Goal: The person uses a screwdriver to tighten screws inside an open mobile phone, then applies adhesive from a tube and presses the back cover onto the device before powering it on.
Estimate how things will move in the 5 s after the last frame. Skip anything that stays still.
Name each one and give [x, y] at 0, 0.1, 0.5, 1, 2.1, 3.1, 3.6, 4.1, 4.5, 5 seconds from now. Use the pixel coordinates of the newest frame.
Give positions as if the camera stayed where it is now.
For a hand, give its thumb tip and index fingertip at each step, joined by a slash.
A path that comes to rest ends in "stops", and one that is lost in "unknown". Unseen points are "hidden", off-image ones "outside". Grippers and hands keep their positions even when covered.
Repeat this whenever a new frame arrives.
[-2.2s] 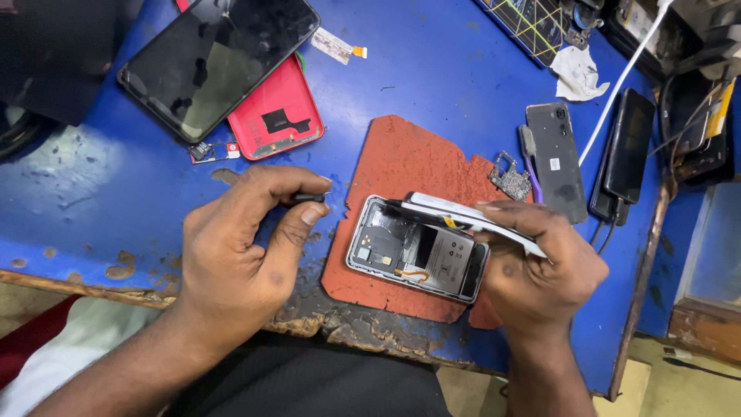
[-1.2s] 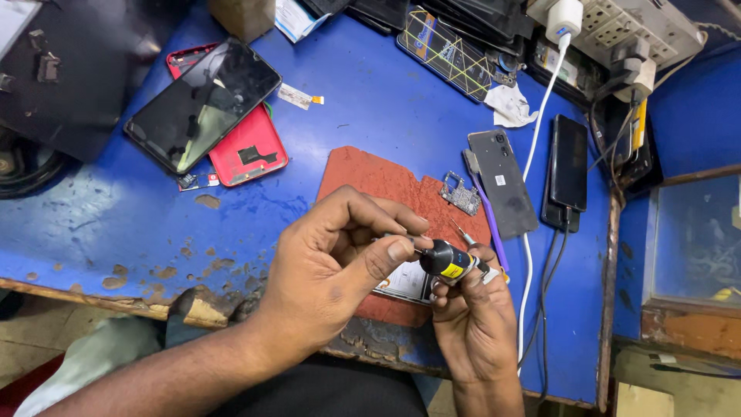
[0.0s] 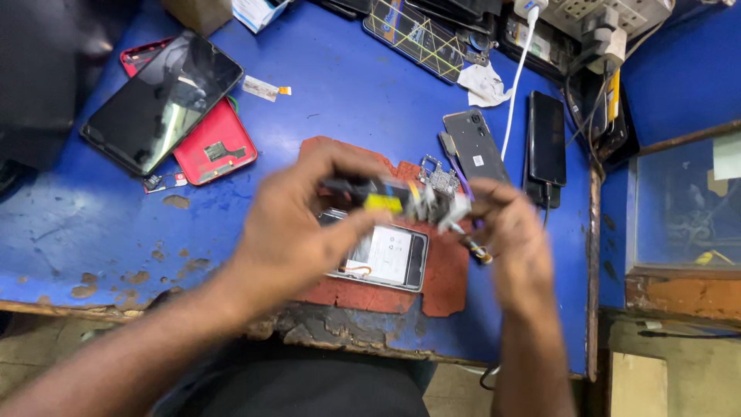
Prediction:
black adhesive tube with yellow label: [403, 203] [390, 153] [368, 127] [351, 120] stops
small black tube cap: [336, 185] [321, 168] hidden hidden [291, 126] stops
iridescent phone back cover with dark inner side: [475, 153] [475, 153] [538, 138] [364, 234] [340, 234] [352, 236] stops
left hand: [386, 217]/[378, 180] [378, 181]/[351, 142] [346, 151]/[332, 125] [287, 157]/[281, 140] [272, 288]/[285, 256] [315, 259]/[311, 223] [319, 259]/[326, 218] [339, 262]/[338, 221] [357, 273]/[368, 220] [336, 268]/[342, 213]
right hand: [501, 214]/[478, 185] [496, 180]/[509, 158] [522, 163]/[535, 137] [390, 281]/[366, 240] [360, 285]/[329, 253] [388, 288]/[370, 259] [404, 288]/[392, 259] [398, 281]/[389, 255] [397, 286]/[393, 254] [396, 287]/[394, 256]

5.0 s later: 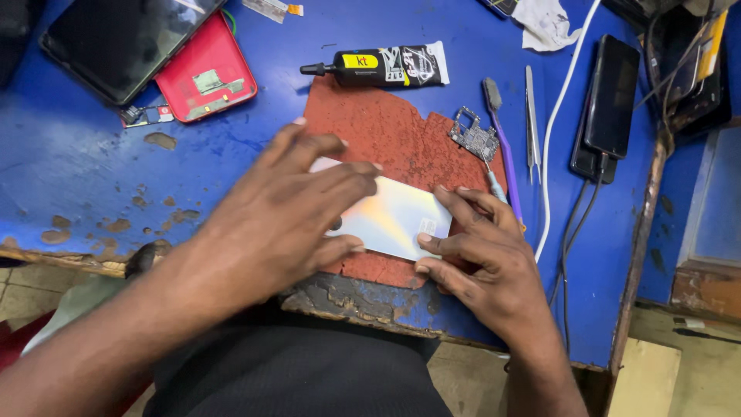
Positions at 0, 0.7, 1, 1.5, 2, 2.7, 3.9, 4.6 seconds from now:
silver-framed smartphone: [382, 215] [382, 215] [374, 213] [383, 194] [363, 206] [360, 213] stops
left hand: [355, 248]/[367, 185] [284, 252]/[297, 218] [286, 257]/[295, 229] [342, 212]/[342, 185] [363, 216]/[370, 168] [356, 211]/[357, 172] [361, 209]/[359, 182] [359, 214]/[363, 179]
right hand: [421, 272]/[423, 238] [411, 276]/[423, 238] [408, 263]/[423, 231] [418, 229]/[432, 205] [399, 255]/[418, 214] [381, 256]/[413, 204] stops

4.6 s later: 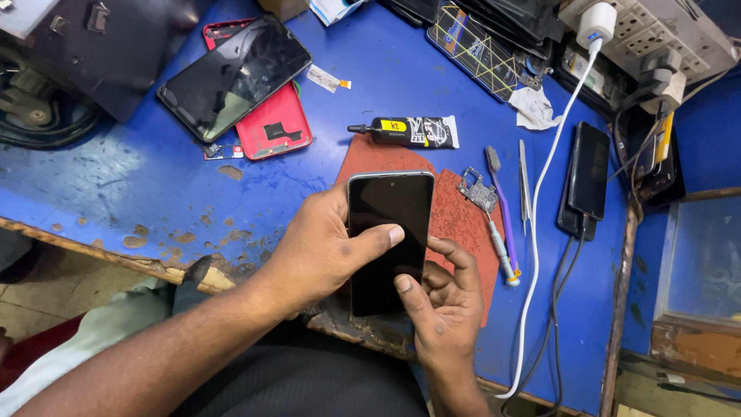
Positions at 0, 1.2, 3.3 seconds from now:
silver-framed smartphone: [389, 243] [394, 222] outside
left hand: [395, 232]/[397, 208] [392, 253]/[403, 218] outside
right hand: [402, 281]/[431, 240] [400, 276]/[455, 216] unknown

